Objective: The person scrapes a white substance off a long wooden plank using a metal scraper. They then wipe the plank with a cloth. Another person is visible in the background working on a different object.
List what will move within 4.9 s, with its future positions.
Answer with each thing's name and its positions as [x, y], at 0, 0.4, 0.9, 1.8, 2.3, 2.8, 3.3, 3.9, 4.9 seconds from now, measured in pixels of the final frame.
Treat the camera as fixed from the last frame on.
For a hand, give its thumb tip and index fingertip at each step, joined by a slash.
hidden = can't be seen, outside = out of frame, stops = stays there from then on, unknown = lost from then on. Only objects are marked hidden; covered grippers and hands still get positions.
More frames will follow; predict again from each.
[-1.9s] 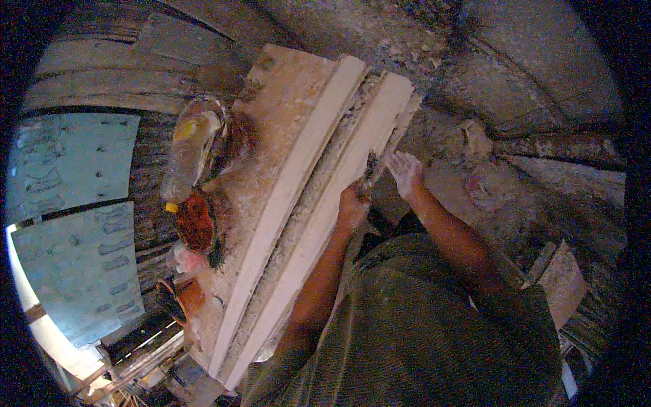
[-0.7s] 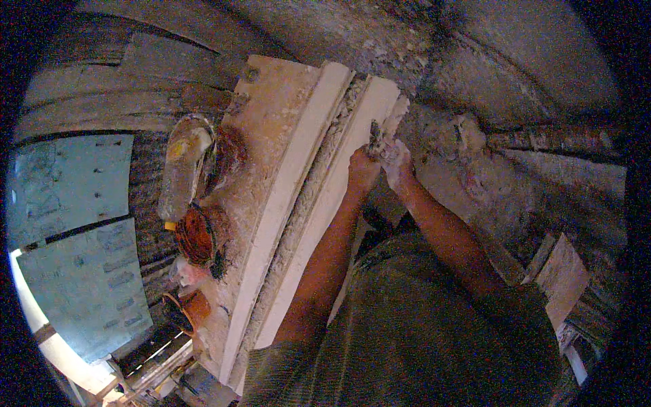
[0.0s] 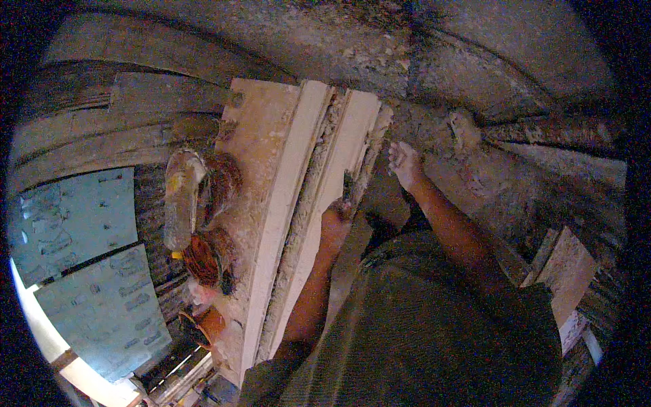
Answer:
metal scraper: [348, 189] [365, 155] [369, 149] [369, 133] [388, 126] [435, 112] [415, 147] [393, 144] [401, 130]
left hand: [352, 207]/[349, 201] [369, 184]/[362, 178] [373, 168]/[371, 165] [381, 144]/[376, 143] [401, 148]/[391, 138] [388, 207]/[397, 199] [384, 165]/[394, 162] [381, 169]/[386, 166] [370, 189]/[369, 176]
right hand: [400, 145]/[394, 147] [438, 126]/[432, 125] [400, 143]/[390, 143] [404, 122]/[395, 121] [406, 131]/[400, 127] [434, 127]/[434, 115] [427, 154]/[427, 143] [410, 153]/[409, 141] [416, 121]/[412, 115]

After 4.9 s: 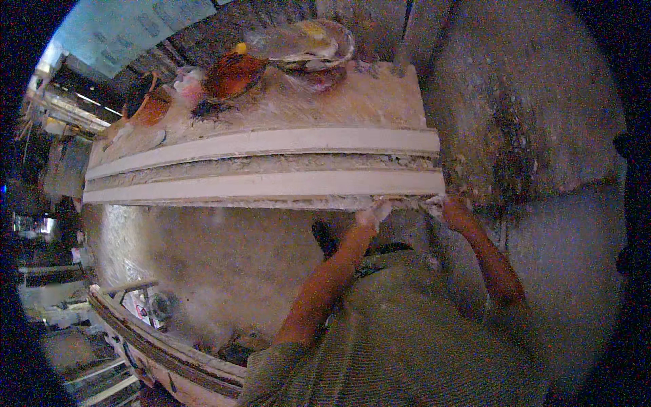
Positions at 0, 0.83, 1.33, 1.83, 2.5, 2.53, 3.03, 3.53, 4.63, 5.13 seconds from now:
metal scraper: [427, 207] [339, 179] [213, 162] [154, 160] [148, 145] [146, 141] [101, 159] [94, 167] [113, 181] [123, 153]
left hand: [372, 199]/[383, 194] [279, 272]/[281, 266] [243, 288]/[247, 290] [185, 260]/[189, 261] [153, 272]/[158, 275] [151, 270]/[156, 273] [121, 256]/[124, 256] [117, 255]/[119, 255] [72, 224]/[75, 224] [80, 207]/[82, 206]
right hand: [440, 216]/[443, 211] [357, 188]/[358, 173] [219, 167]/[218, 160] [161, 164]/[161, 157] [150, 142]/[150, 137] [148, 143]/[147, 138] [101, 161]/[102, 158] [95, 169]/[95, 166] [111, 184]/[114, 179] [122, 159]/[123, 153]

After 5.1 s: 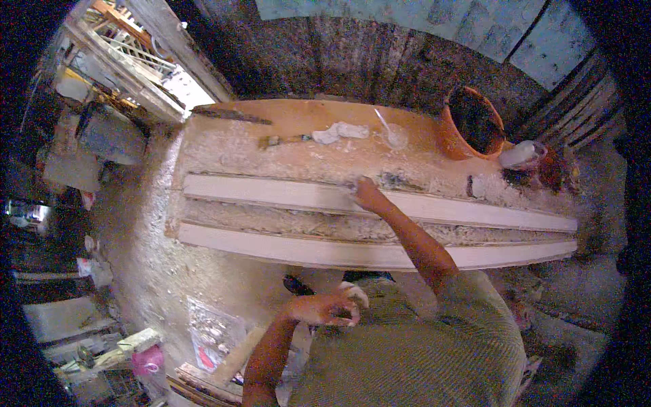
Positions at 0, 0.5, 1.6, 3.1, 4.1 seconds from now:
metal scraper: [351, 185] [333, 173] hidden hidden hidden
left hand: [354, 327]/[354, 323] [372, 304]/[368, 304] [411, 374]/[412, 371] [490, 364]/[487, 362] [502, 368]/[499, 367]
right hand: [347, 195]/[345, 184] [329, 180]/[329, 175] [296, 315]/[289, 304] outside outside/[490, 406]

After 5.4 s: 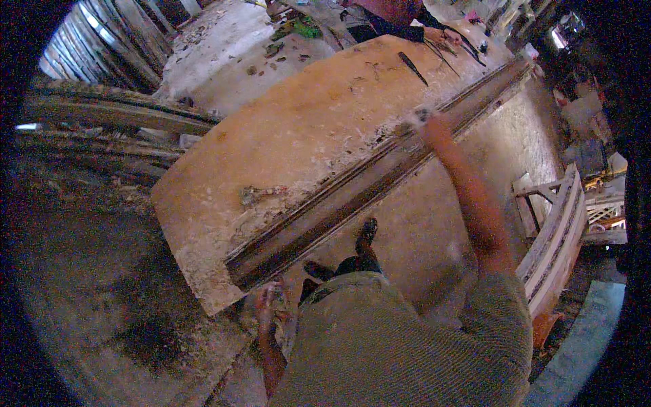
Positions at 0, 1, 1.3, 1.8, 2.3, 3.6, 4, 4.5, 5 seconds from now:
paintbrush with yellowish bristles: [413, 124] [397, 139] [417, 124] [458, 109] [449, 168] [448, 132] [449, 136] [464, 162] [457, 189]
left hand: [272, 286]/[277, 283] [293, 247]/[297, 244] [288, 256]/[293, 252] [324, 223]/[326, 221] [321, 223]/[320, 221] [253, 230]/[256, 228] [261, 233]/[263, 229] [263, 226]/[266, 224] [280, 214]/[283, 213]
right hand: [412, 125]/[421, 119] [404, 134]/[410, 133] [398, 141]/[400, 134] [453, 116]/[461, 112] [413, 174]/[405, 156] [414, 151]/[416, 146] [420, 152]/[420, 148] [424, 156]/[425, 152] [421, 162]/[423, 163]

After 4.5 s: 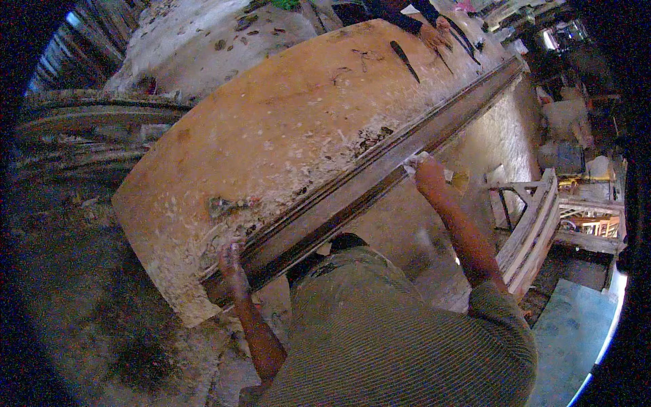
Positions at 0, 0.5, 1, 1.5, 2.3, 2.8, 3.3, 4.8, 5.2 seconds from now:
paintbrush with yellowish bristles: [451, 177] [440, 203] [434, 208] [423, 210] hidden hidden hidden [449, 108] [316, 203]
left hand: [234, 245]/[237, 240] [252, 234]/[254, 231] [262, 228]/[263, 222] [272, 230]/[273, 225] [278, 224]/[282, 221] [271, 232]/[274, 229] [279, 222]/[283, 218] [259, 260]/[260, 256] [297, 300]/[296, 294]
right hand: [409, 166]/[410, 161] [404, 171]/[406, 171] [400, 172]/[405, 170] [401, 171]/[403, 172] [397, 165]/[397, 168] [400, 169]/[401, 171] [400, 168]/[400, 170] [442, 109]/[446, 101] [322, 204]/[320, 196]

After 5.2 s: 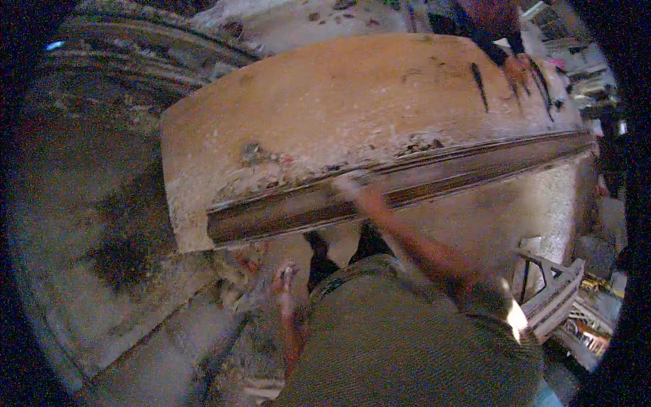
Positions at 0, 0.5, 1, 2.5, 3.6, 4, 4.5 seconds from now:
paintbrush with yellowish bristles: [344, 185] [479, 156] [430, 162] [200, 215] [391, 212] [382, 204] [522, 177]
left hand: [288, 271]/[289, 266] [243, 266]/[244, 260] [279, 242]/[280, 235] [249, 268]/[248, 262] [255, 265]/[258, 260] [281, 251]/[287, 246] [344, 214]/[348, 212]
right hand: [348, 188]/[351, 181] [477, 145]/[473, 150] [413, 152]/[419, 149] [218, 215]/[225, 208] [361, 216]/[364, 206] [393, 219]/[386, 208] [516, 177]/[517, 175]

